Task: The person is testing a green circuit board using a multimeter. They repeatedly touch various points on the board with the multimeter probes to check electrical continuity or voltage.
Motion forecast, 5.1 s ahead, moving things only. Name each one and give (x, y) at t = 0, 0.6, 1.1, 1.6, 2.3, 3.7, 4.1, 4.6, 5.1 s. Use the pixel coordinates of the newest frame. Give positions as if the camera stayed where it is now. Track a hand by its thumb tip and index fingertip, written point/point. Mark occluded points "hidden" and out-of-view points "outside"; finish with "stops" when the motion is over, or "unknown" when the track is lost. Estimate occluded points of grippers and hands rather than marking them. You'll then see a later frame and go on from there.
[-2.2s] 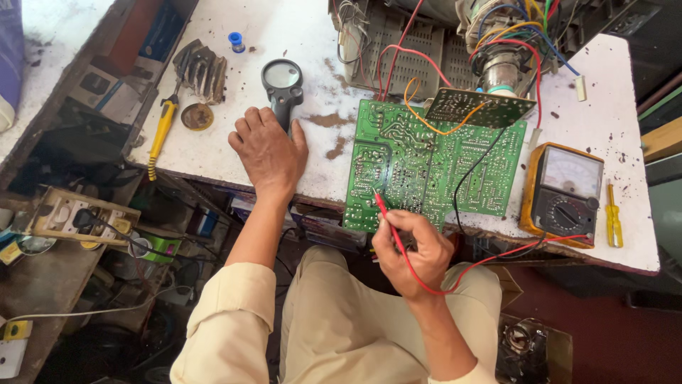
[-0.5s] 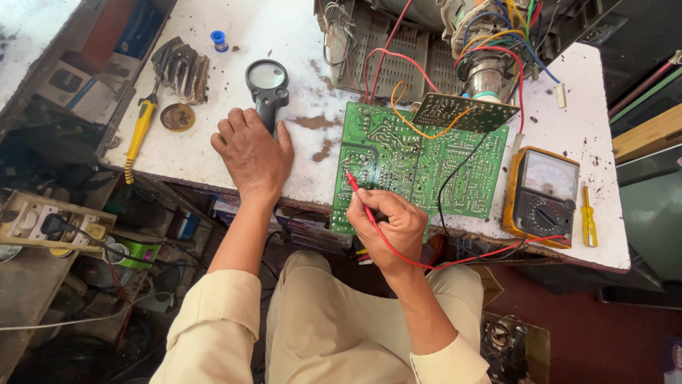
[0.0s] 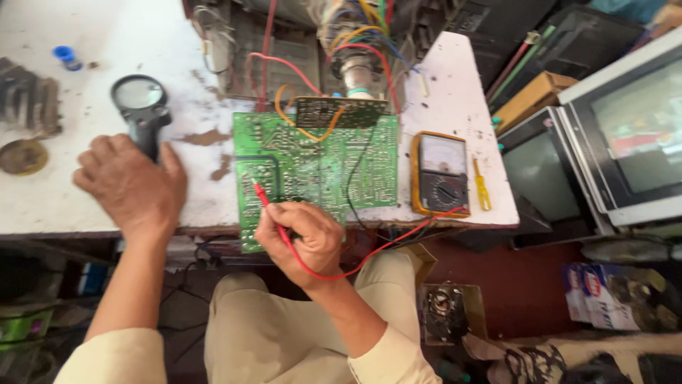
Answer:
red multimeter probe: (271, 210) (475, 193) (462, 184) (476, 183) (278, 213) (265, 210) (309, 218) (437, 227) (390, 258)
right hand: (264, 213)/(272, 211) (456, 185)/(461, 183) (444, 193)/(451, 193) (450, 192)/(462, 194) (273, 211)/(281, 209) (258, 212)/(267, 213) (309, 217)/(314, 209) (428, 220)/(430, 218) (382, 249)/(383, 239)

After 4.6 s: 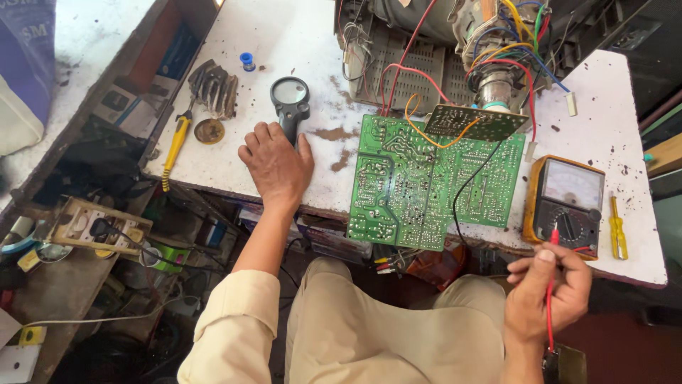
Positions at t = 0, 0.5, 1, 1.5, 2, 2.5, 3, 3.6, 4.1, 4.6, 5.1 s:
red multimeter probe: (552, 261) (487, 282) (426, 294) (411, 301) (415, 304) (430, 296) (636, 282) (590, 238) (589, 235) (602, 263) (498, 196)
left hand: (303, 139)/(277, 132) (303, 138)/(275, 130) (302, 138)/(276, 130) (301, 139)/(273, 129) (300, 140)/(273, 130) (300, 138)/(272, 129) (290, 148)/(268, 140) (289, 150)/(269, 141) (291, 150)/(270, 139) (302, 139)/(275, 130) (302, 140)/(275, 131)
right hand: (543, 252)/(544, 251) (479, 270)/(482, 261) (421, 292)/(424, 281) (406, 299)/(410, 290) (409, 301)/(412, 294) (426, 295)/(435, 278) (619, 255)/(626, 246) (569, 228)/(575, 223) (572, 229)/(575, 222) (589, 234)/(596, 226) (487, 187)/(491, 175)

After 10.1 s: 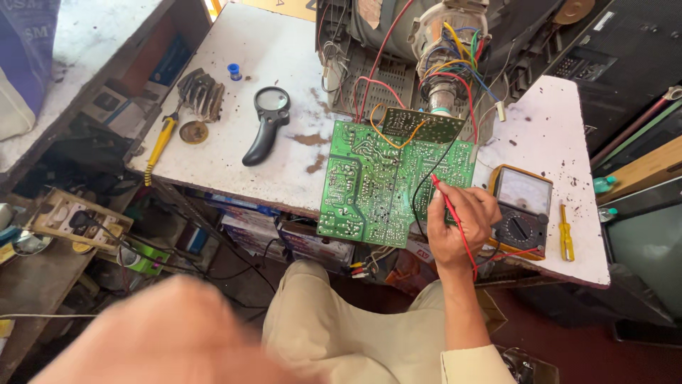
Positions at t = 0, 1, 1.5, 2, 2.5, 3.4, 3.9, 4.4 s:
red multimeter probe: (445, 199) (433, 192) stops
right hand: (435, 195)/(439, 185) (426, 189)/(429, 181) stops

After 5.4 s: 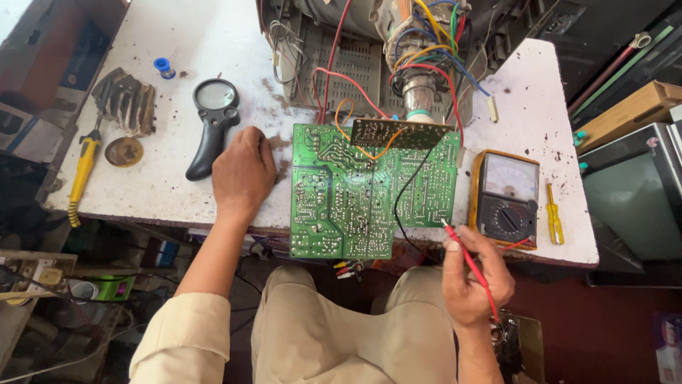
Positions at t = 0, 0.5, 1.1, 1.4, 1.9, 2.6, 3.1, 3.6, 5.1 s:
red multimeter probe: (466, 256) (445, 269) (432, 261) (431, 260) (425, 213) (414, 194) (415, 200) (415, 200) (455, 288)
right hand: (455, 240)/(463, 227) (435, 255)/(436, 243) (424, 254)/(425, 243) (423, 250)/(424, 239) (416, 204)/(418, 192) (403, 191)/(407, 180) (405, 194)/(408, 184) (408, 195)/(411, 185) (446, 272)/(451, 263)

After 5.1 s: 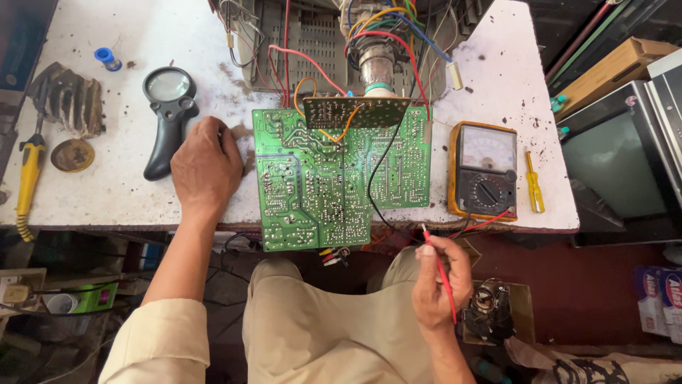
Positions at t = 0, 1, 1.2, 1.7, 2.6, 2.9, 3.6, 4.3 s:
red multimeter probe: (438, 265) (432, 270) (425, 272) (421, 251) (481, 198) (498, 177) (455, 228) (407, 241)
black multimeter lead: (379, 162) (379, 162) (379, 162) (379, 162) (455, 163) (469, 147) (459, 134) (459, 134)
right hand: (428, 250)/(433, 240) (421, 257)/(426, 244) (413, 260)/(421, 250) (406, 231)/(406, 216) (453, 171)/(468, 164) (471, 151)/(490, 147) (446, 205)/(443, 192) (393, 231)/(400, 219)

